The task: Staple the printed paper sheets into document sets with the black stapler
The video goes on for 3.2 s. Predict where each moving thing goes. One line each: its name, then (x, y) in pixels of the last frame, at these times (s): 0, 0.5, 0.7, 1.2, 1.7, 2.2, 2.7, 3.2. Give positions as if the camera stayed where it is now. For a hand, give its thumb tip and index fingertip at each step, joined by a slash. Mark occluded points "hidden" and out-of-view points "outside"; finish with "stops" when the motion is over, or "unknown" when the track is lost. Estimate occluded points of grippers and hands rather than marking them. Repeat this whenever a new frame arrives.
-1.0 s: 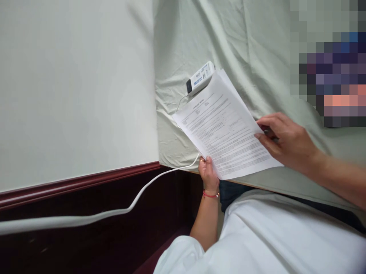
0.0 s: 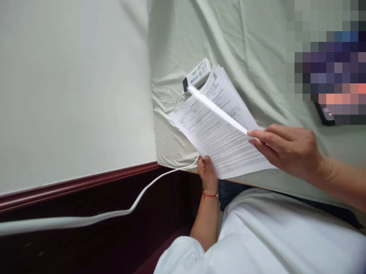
right hand: (254, 141)/(246, 136) (247, 166)/(242, 172) (249, 159)/(240, 162) (257, 131)/(260, 116) (259, 131)/(262, 133) (258, 130)/(261, 116) (262, 130)/(260, 132) (259, 129)/(259, 135)

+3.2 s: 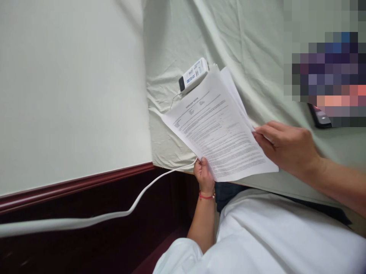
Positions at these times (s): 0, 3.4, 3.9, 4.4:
stack of printed paper sheets: (218, 129) (206, 149) (206, 149) (219, 133)
right hand: (255, 132)/(255, 137) (247, 203)/(225, 186) (246, 202)/(226, 186) (256, 139)/(245, 130)

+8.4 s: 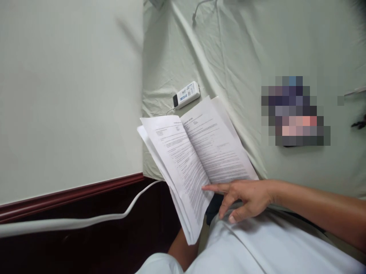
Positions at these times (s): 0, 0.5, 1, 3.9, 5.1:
stack of printed paper sheets: (197, 158) (198, 157) (208, 151) stops
right hand: (236, 232)/(218, 222) (235, 230)/(219, 221) (227, 179)/(221, 178) (228, 176)/(221, 179) (237, 146)/(234, 142)

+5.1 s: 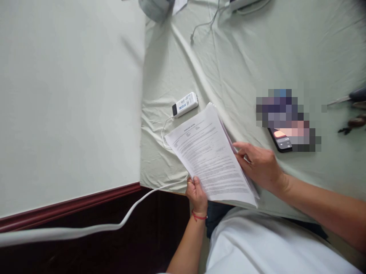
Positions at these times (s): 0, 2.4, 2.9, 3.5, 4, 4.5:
right hand: (235, 152)/(232, 148) (227, 182)/(213, 169) (229, 179)/(209, 162) (228, 175)/(210, 162) (234, 154)/(230, 151) (227, 155)/(226, 146)

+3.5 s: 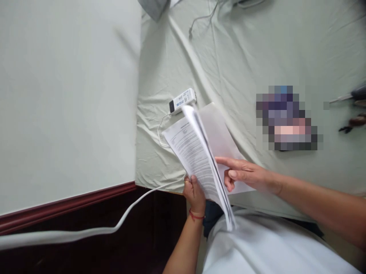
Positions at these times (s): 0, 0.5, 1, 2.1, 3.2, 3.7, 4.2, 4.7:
stack of printed paper sheets: (206, 158) (209, 157) (211, 157) (209, 167) (227, 198) (231, 199) (237, 188) (239, 187)
left hand: (192, 176)/(196, 179) (192, 176)/(197, 181) (192, 179)/(195, 173) (168, 169)/(177, 157) (194, 175)/(205, 167) (199, 176)/(208, 173) (207, 171)/(208, 175) (211, 167)/(212, 174)
right hand: (228, 174)/(208, 161) (234, 153)/(229, 149) (226, 154)/(225, 145) (215, 187)/(216, 167) (246, 172)/(248, 159) (211, 140)/(217, 146) (221, 133)/(226, 138) (195, 124)/(196, 111)

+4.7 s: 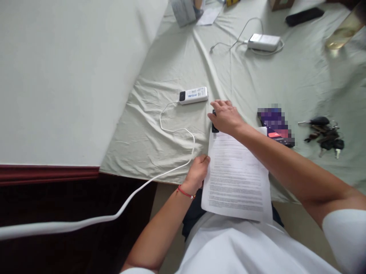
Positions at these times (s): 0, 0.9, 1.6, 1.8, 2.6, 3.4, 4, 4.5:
stack of printed paper sheets: (237, 175) (239, 182) (217, 167) (209, 156) (213, 144) (207, 143) stops
left hand: (213, 156)/(212, 163) (214, 161)/(213, 171) (186, 167)/(191, 163) (181, 164)/(187, 158) (191, 155)/(193, 154) (194, 161)/(194, 161) stops
right hand: (209, 114)/(210, 105) (223, 106)/(222, 95) unknown

